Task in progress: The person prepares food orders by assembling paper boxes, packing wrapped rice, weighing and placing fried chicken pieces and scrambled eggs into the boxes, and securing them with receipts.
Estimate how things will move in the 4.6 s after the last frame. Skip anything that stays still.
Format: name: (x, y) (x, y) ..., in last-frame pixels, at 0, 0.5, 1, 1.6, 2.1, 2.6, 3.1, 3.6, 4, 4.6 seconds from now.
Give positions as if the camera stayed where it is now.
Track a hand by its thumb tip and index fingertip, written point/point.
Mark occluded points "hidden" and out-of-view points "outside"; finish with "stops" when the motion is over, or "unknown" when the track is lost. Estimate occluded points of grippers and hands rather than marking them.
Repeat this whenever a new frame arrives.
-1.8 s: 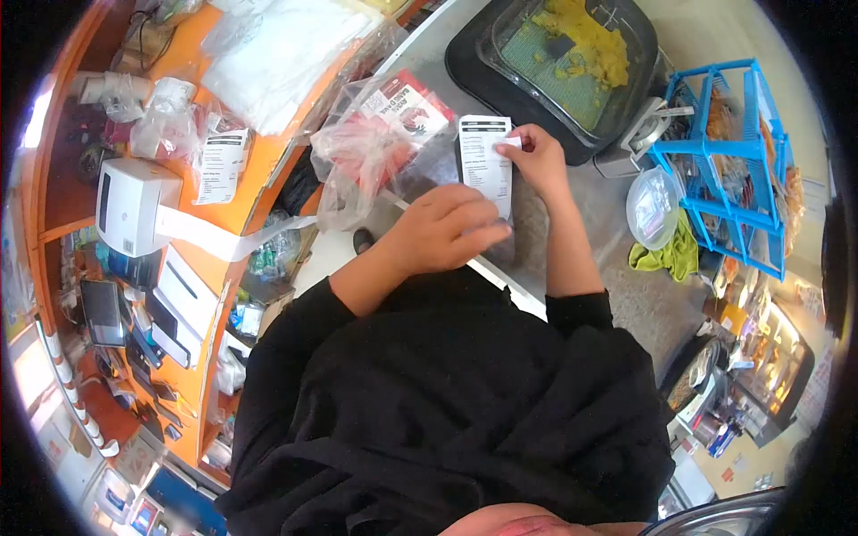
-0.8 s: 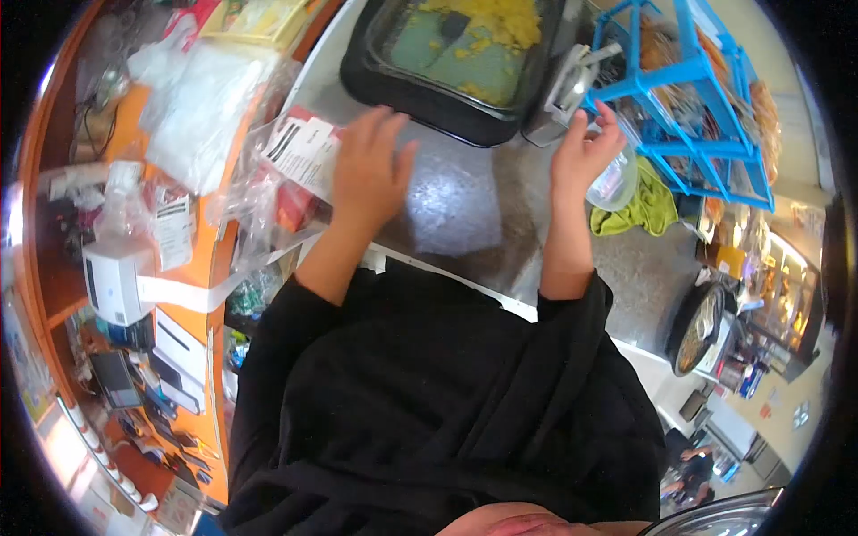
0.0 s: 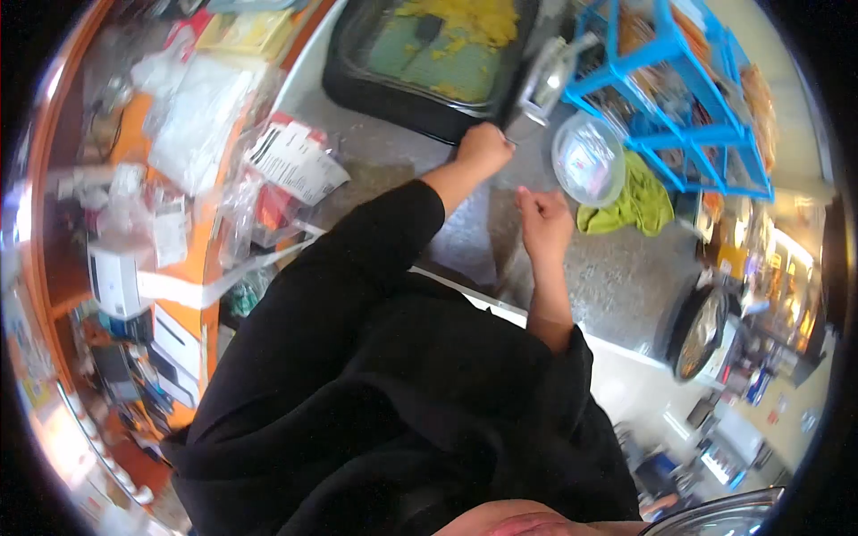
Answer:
white printed receipt: (298, 162) (302, 156) (286, 133) (215, 203) (178, 250) (168, 253) stops
clear plastic bag with red food box: (268, 194) (248, 199) (244, 208) (174, 270) (142, 266) (122, 276) stops
long strip of printed labels: (194, 293) (194, 293) (194, 293) (194, 293) (165, 293) (148, 315) (127, 327) (127, 326) (118, 346) outside
small white order label: hidden hidden hidden hidden (181, 292) (171, 303) (156, 307) (147, 314) (135, 322) (537, 533)
left hand: (513, 147)/(501, 146) (275, 219)/(270, 217) (241, 233)/(228, 235) (153, 235)/(147, 227) (182, 301)/(183, 289) (176, 317)/(175, 301) (163, 319)/(165, 302) (160, 322)/(161, 306) (190, 321)/(191, 318) (417, 351)/(414, 345)
right hand: (525, 191)/(525, 204) (297, 177)/(312, 164) (243, 219)/(219, 195) (145, 218)/(155, 220) (126, 239)/(135, 233) (150, 302)/(142, 296) (149, 299)/(145, 295) (144, 305)/(141, 303) (126, 314)/(135, 317) outside/(551, 533)

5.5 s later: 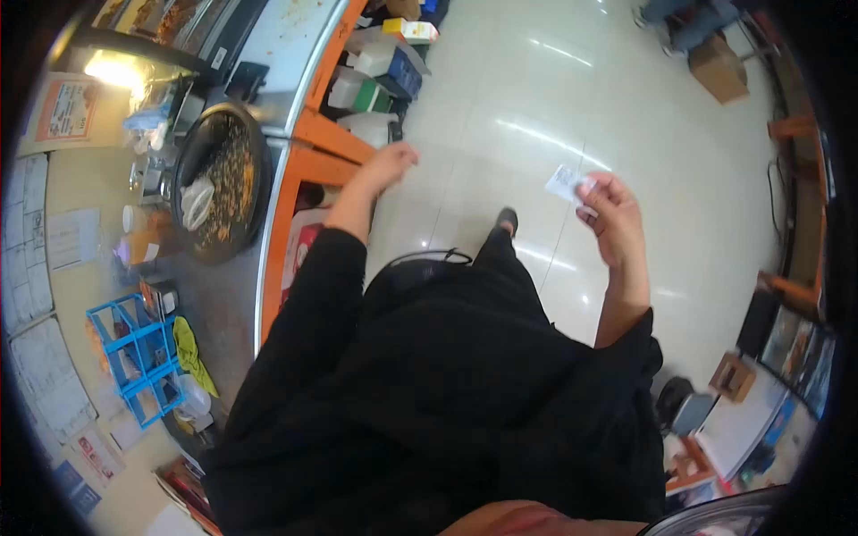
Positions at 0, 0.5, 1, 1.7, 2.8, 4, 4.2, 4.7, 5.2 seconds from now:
small white order label: (568, 184) (454, 58) (400, 93) hidden outside hidden hidden hidden hidden
red and white paper food box: hidden hidden (386, 117) (376, 129) outside hidden hidden hidden hidden
left hand: (416, 163)/(413, 175) (380, 115)/(386, 128) (375, 117)/(380, 127) (385, 132)/(392, 136) outside unknown
right hand: (582, 189)/(583, 183) (457, 67)/(460, 63) (410, 109)/(404, 93) (391, 127)/(396, 125) outside unknown

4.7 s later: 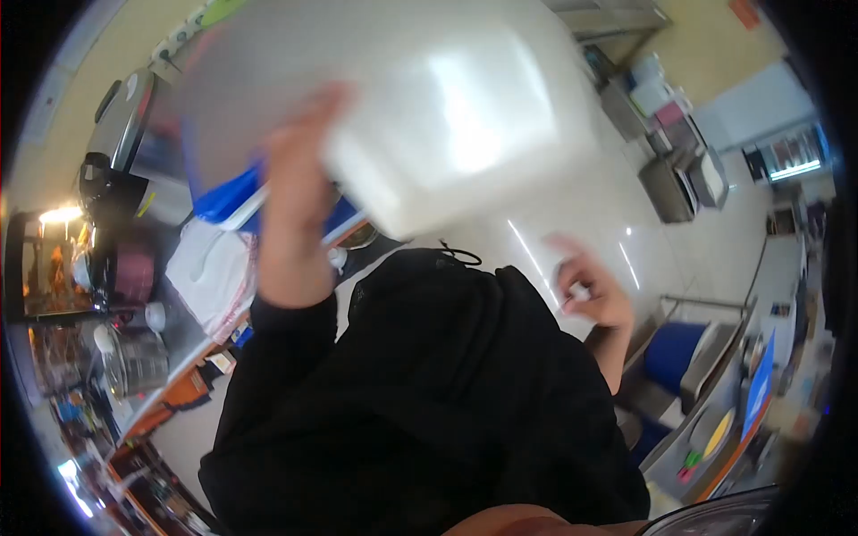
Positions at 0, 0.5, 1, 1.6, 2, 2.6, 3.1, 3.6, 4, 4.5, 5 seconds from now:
red and white paper food box: (429, 121) (106, 277) (253, 438) (352, 387) (348, 399) (365, 370) (552, 321) (471, 415) (362, 439) (274, 507) outside
round pink lid: (220, 46) (220, 46) (217, 55) (226, 93) (226, 93) (226, 85) (209, 34) (212, 46) (225, 49) stops
paper-wrapped rice ball: hidden hidden hidden hidden hidden (195, 43) (192, 11) (203, 30) (275, 357) (262, 524) outside
left hand: (336, 98)/(358, 103) (129, 323)/(125, 320) (320, 459)/(310, 467) (428, 377)/(399, 389) (410, 385)/(381, 389) (441, 360)/(403, 365) (601, 314)/(559, 328) (508, 469)/(482, 443) (385, 478)/(380, 460) (296, 528)/(298, 509) outside
right hand: (563, 305)/(553, 273) outside/(704, 30) (207, 45)/(194, 39) (164, 45)/(172, 56) (224, 78)/(233, 72) (209, 26)/(181, 61) (180, 11)/(182, 20) (185, 31)/(193, 38) (324, 347)/(240, 349) (267, 517)/(258, 529) (181, 516)/(180, 515)

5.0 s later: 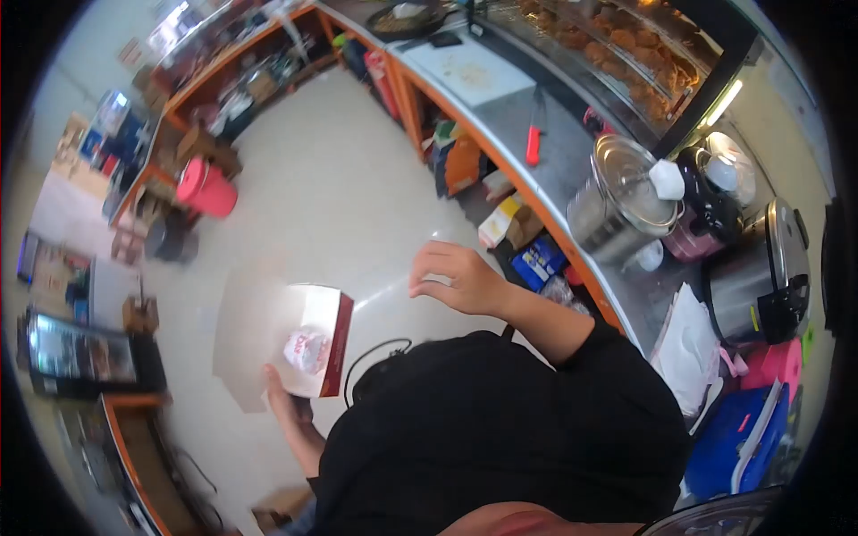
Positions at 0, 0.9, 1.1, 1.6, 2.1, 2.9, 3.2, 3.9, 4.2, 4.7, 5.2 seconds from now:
red and white paper food box: (288, 338) (284, 60) (297, 33) (326, 2) outside outside outside outside outside outside outside
paper-wrapped rice ball: (306, 350) (286, 81) (294, 52) (325, 17) outside outside outside outside outside outside (438, 24)
plastic bowl of fried chicken pieces: hidden outside outside outside outside outside outside outside outside outside (476, 60)
left hand: (266, 363)/(284, 351) (264, 81)/(273, 93) (275, 51)/(284, 58) (309, 16)/(312, 24) outside/(341, 0) outside outside outside outside outside (423, 5)/(428, 13)
right hand: (415, 288)/(417, 284) (354, 41)/(354, 41) (372, 29)/(372, 30) (409, 1)/(410, 1) (390, 12)/(398, 8) (439, 26)/(458, 25) (441, 34)/(461, 35) outside outside (466, 1)/outside (460, 81)/(461, 76)

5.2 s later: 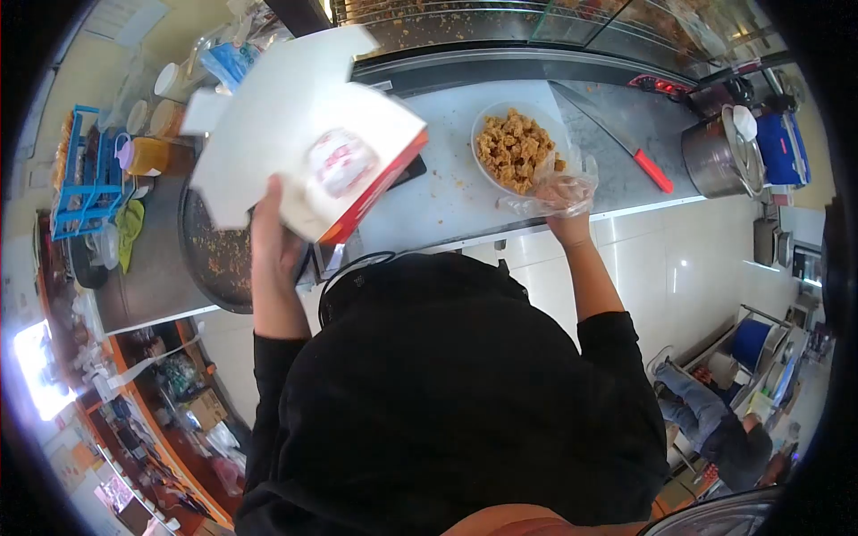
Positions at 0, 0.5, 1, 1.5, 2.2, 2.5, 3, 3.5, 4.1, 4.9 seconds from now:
red and white paper food box: (322, 145) (386, 112) (378, 116) (372, 112) stops
paper-wrapped rice ball: (341, 163) (394, 128) (391, 124) (391, 127) (391, 127) (388, 124) (380, 122) (347, 135) (353, 143) (353, 143)
left hand: (273, 179)/(294, 174) (342, 112)/(345, 119) (347, 164)/(330, 155) (388, 217)/(382, 196) (378, 192)/(374, 178) (395, 130)/(372, 112) (393, 134)/(368, 105) (380, 129)/(346, 112) (294, 211)/(280, 196) (262, 255)/(254, 242)
right hand: (543, 200)/(541, 195) (601, 184)/(605, 164) (551, 139)/(547, 134) (558, 137)/(553, 126) (526, 166)/(522, 114) (504, 169)/(489, 125) (497, 172)/(490, 141) (505, 169)/(500, 111) (546, 131)/(543, 110) (494, 167)/(491, 118)

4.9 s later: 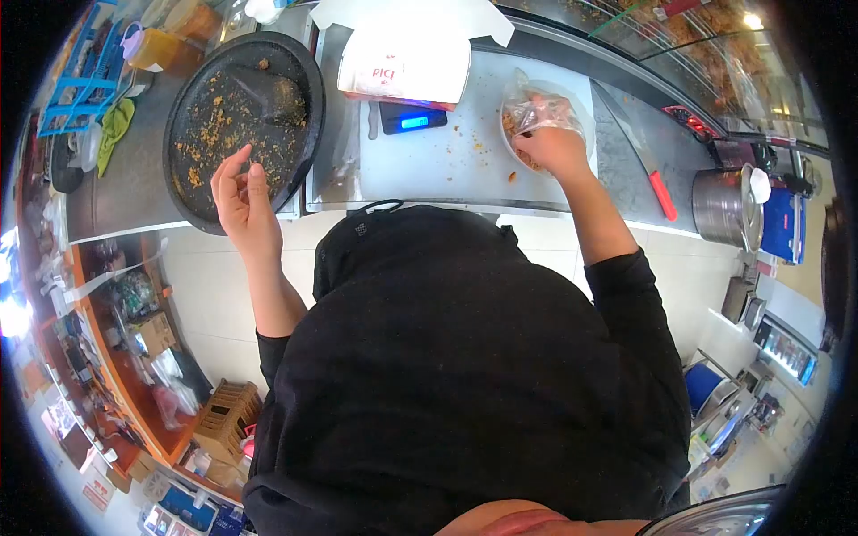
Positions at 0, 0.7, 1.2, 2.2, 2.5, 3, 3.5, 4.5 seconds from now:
red and white paper food box: (406, 54) (406, 54) (406, 54) (406, 54) (406, 54) (406, 54) (409, 49) (388, 114)
paper-wrapped rice ball: (383, 76) (383, 76) (383, 76) (383, 76) (383, 76) (383, 76) (379, 73) (362, 159)
handful of fried chicken pieces: (534, 118) (552, 109) (425, 48) (427, 70) (427, 70) (427, 70) (423, 71) (409, 133)
left hand: (255, 166)/(250, 149) (208, 178)/(203, 161) (190, 182)/(185, 165) (360, 127)/(346, 100) (356, 132)/(352, 120) (392, 71)/(372, 32) (353, 53)/(342, 54) (321, 139)/(316, 142)
right hand: (521, 140)/(531, 93) (545, 124)/(555, 101) (403, 59)/(423, 56) (424, 164)/(420, 144) (466, 75)/(479, 38) (596, 129)/(610, 121) (557, 157)/(555, 146) (561, 114)/(562, 109)

